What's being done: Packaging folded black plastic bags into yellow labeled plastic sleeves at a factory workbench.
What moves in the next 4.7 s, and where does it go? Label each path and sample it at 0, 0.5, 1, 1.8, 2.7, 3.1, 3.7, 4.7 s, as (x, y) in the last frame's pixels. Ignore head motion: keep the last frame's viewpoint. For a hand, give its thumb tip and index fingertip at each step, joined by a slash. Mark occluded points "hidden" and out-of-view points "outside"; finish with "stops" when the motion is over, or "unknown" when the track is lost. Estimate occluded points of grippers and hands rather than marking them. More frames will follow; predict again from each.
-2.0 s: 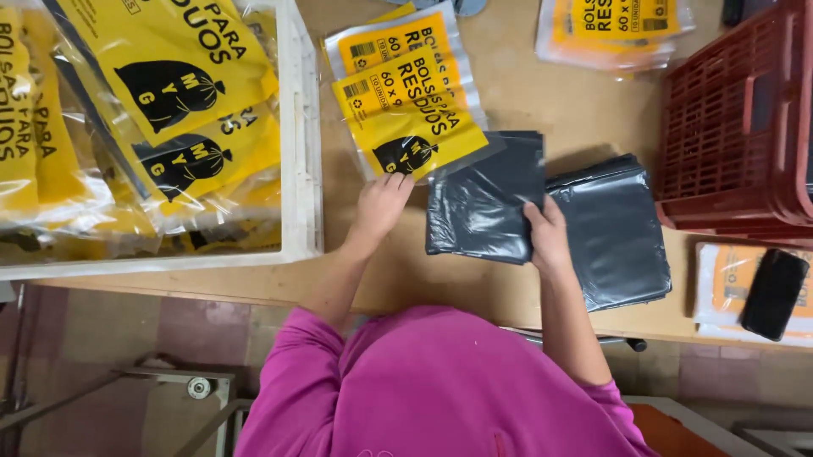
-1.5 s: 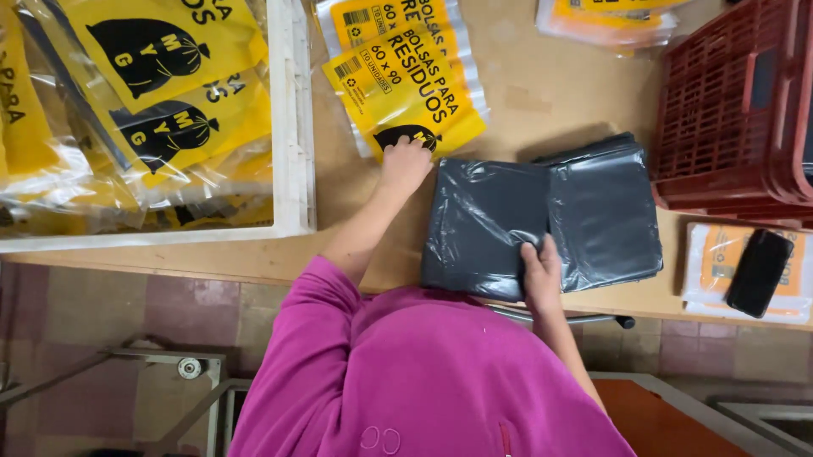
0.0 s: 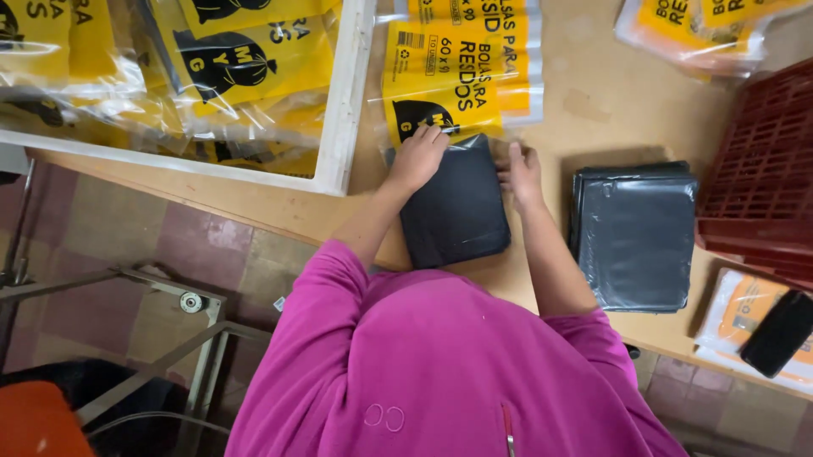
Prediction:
yellow labeled plastic sleeve: (443, 79) (465, 105) (487, 214) outside outside outside outside outside
filled yellow bag package: (244, 10) (244, 10) (244, 10) (244, 10) (253, 28) (257, 37) outside hidden
left hand: (445, 150)/(443, 144) (390, 160)/(396, 155) (447, 275)/(444, 240) outside outside outside/(131, 33) outside outside
right hand: (513, 145)/(514, 149) (505, 179)/(509, 178) (542, 256)/(536, 271) (305, 70)/(308, 60) outside outside outside (153, 113)/(111, 50)

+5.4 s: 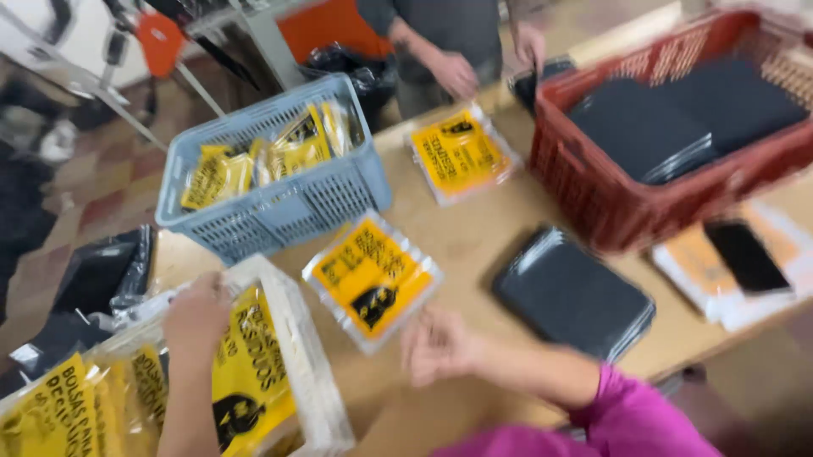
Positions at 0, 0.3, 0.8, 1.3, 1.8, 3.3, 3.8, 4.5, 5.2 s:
folded black plastic bags: (574, 298) (574, 298) (556, 343) (481, 409) (471, 442) (441, 405) (498, 431) (442, 445) outside
yellow labeled plastic sleeve: (372, 279) (372, 279) (372, 279) (372, 279) (372, 279) (361, 335) (374, 352) (362, 359) (363, 360)
left hand: (225, 291)/(213, 279) (393, 385)/(394, 366) (474, 420)/(482, 416) (439, 390)/(429, 381) (419, 375)/(423, 370) (366, 358)/(372, 360) (393, 391)/(390, 390) (393, 389)/(392, 389) (353, 449)/(344, 445)
right hand: (422, 306)/(411, 360) (458, 374)/(464, 373) (535, 369)/(536, 364) outside/(455, 421) (487, 404)/(495, 406) (463, 394)/(454, 385) (517, 421)/(509, 409) (462, 425)/(457, 419) (422, 375)/(425, 377)

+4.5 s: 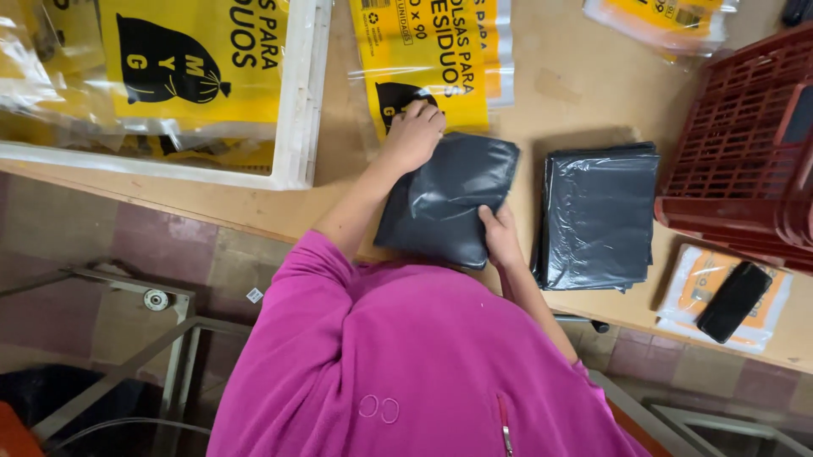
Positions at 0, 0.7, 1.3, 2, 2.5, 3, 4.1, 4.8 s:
folded black plastic bags: (450, 199) (415, 195) (428, 216) (422, 228) hidden hidden hidden hidden
yellow labeled plastic sleeve: (426, 63) (417, 60) (460, 116) (437, 158) (500, 202) outside outside outside
folded black plastic bags: (598, 217) (598, 217) (598, 217) (598, 217) (598, 217) (598, 217) (612, 222) (470, 195)
left hand: (447, 129)/(445, 127) (368, 150)/(360, 141) (402, 193)/(382, 161) (366, 225)/(373, 219) (462, 246)/(472, 197) (76, 22)/(83, 36) (439, 241)/(441, 234) (445, 156)/(433, 129)
right hand: (485, 203)/(482, 194) (476, 128)/(475, 131) (498, 183)/(495, 186) (486, 229)/(488, 239) (514, 253)/(548, 233) (549, 215)/(558, 206) (561, 239)/(569, 243) (470, 257)/(482, 229)

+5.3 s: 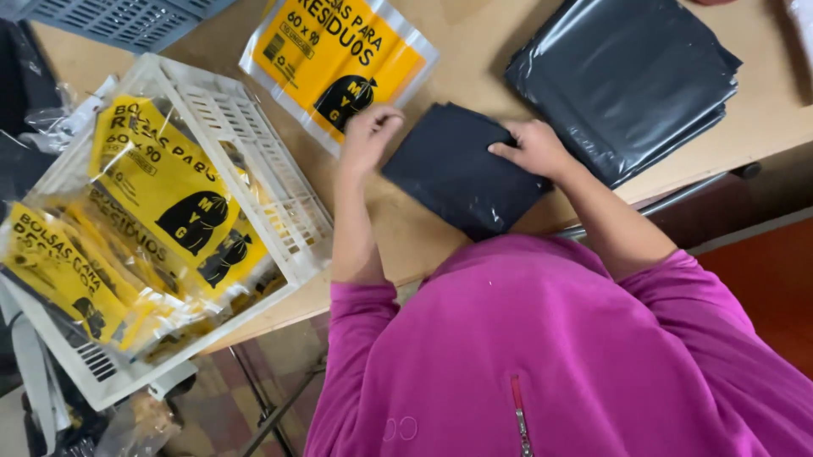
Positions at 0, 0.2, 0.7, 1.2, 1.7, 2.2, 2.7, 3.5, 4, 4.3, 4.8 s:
folded black plastic bags: (467, 171) (467, 163) (480, 174) (422, 188) (407, 224) (347, 261) (306, 298) (242, 350) (235, 373) (235, 373) hidden
yellow labeled plastic sleeve: (338, 61) (336, 56) (340, 50) (341, 75) (372, 85) (363, 92) (360, 91) (367, 97) (377, 98) (434, 177) (458, 187)
left hand: (402, 121)/(403, 119) (375, 126)/(362, 111) (357, 104)/(360, 108) (374, 137)/(377, 140) (403, 137)/(402, 141) (387, 133)/(393, 131) (393, 133)/(394, 134) (408, 155)/(403, 149) (370, 195)/(359, 192) (416, 271)/(408, 256) (364, 262)/(353, 247)
right hand: (493, 150)/(508, 145) (496, 151)/(506, 147) (505, 163)/(490, 147) (504, 149)/(493, 129) (528, 173)/(526, 160) (541, 166)/(533, 154) (517, 178)/(508, 158) (449, 185)/(444, 170) (448, 120)/(453, 124) (507, 199)/(519, 187) (483, 252)/(497, 243)

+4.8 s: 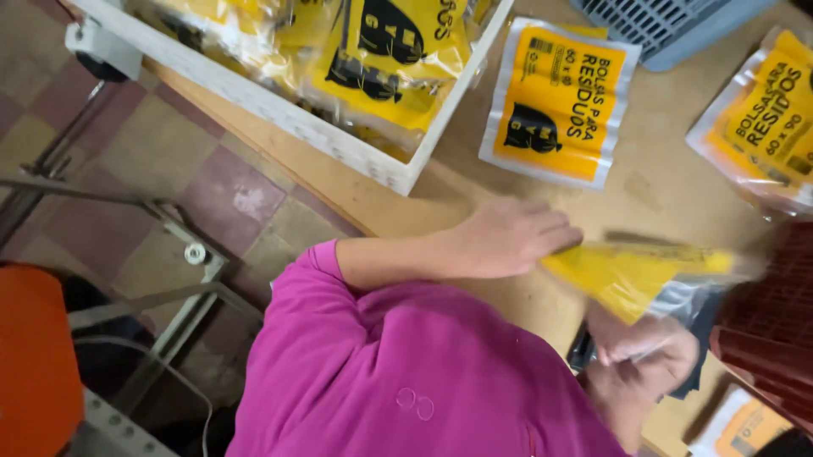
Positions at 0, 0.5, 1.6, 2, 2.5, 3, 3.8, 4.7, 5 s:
yellow labeled plastic sleeve: (635, 277) hidden (405, 74) stops
folded black plastic bags: (673, 343) (673, 343) (627, 303) (559, 254) (534, 273) (507, 277) (553, 297) (548, 290) (562, 285)
yellow labeled plastic sleeve: (559, 104) (559, 104) (559, 104) (559, 104) (555, 114) (555, 123) (543, 144) (555, 145) (547, 146)
right hand: (621, 330)/(633, 335) (608, 316)/(635, 314) (592, 316)/(587, 316) (555, 310)/(578, 290) (571, 292)/(570, 291) (535, 307)/(542, 290) (590, 330)/(597, 319) (582, 328)/(591, 316) (585, 322)/(596, 311)

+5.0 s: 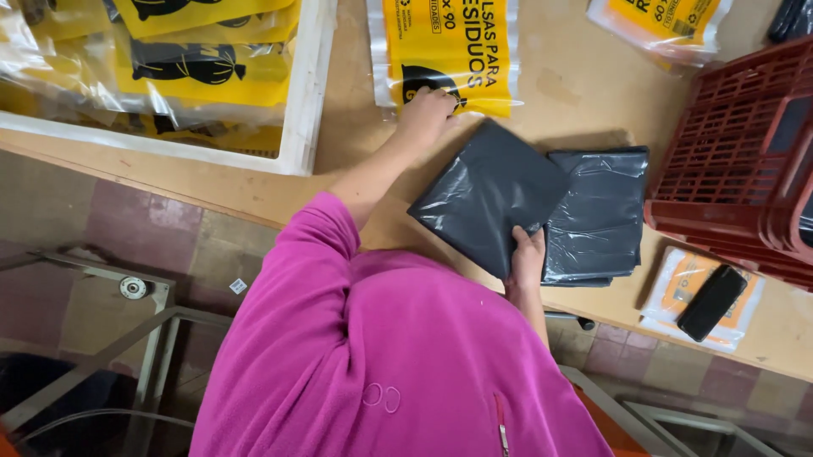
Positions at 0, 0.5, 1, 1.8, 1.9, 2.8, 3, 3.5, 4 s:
folded black plastic bags: (490, 199) (438, 196) (422, 182) hidden hidden hidden hidden hidden hidden
yellow labeled plastic sleeve: (447, 53) (445, 56) (438, 59) (462, 170) (460, 176) outside outside stops
folded black plastic bags: (597, 216) (597, 216) (597, 216) (597, 216) (597, 216) (606, 219) (607, 221) (509, 202) (480, 206)
left hand: (456, 120)/(448, 112) (457, 120)/(459, 117) (387, 130)/(363, 109) (378, 225)/(376, 225) (377, 238)/(374, 238) outside (362, 131)/(362, 115) (468, 179)/(472, 146) (486, 165)/(486, 154)
right hand: (518, 229)/(526, 216) (471, 210)/(472, 197) (501, 114)/(505, 114) (486, 248)/(490, 251) (491, 251)/(491, 254) (551, 238)/(582, 221) (560, 245)/(577, 236) (469, 244)/(475, 229) (502, 220)/(539, 199)

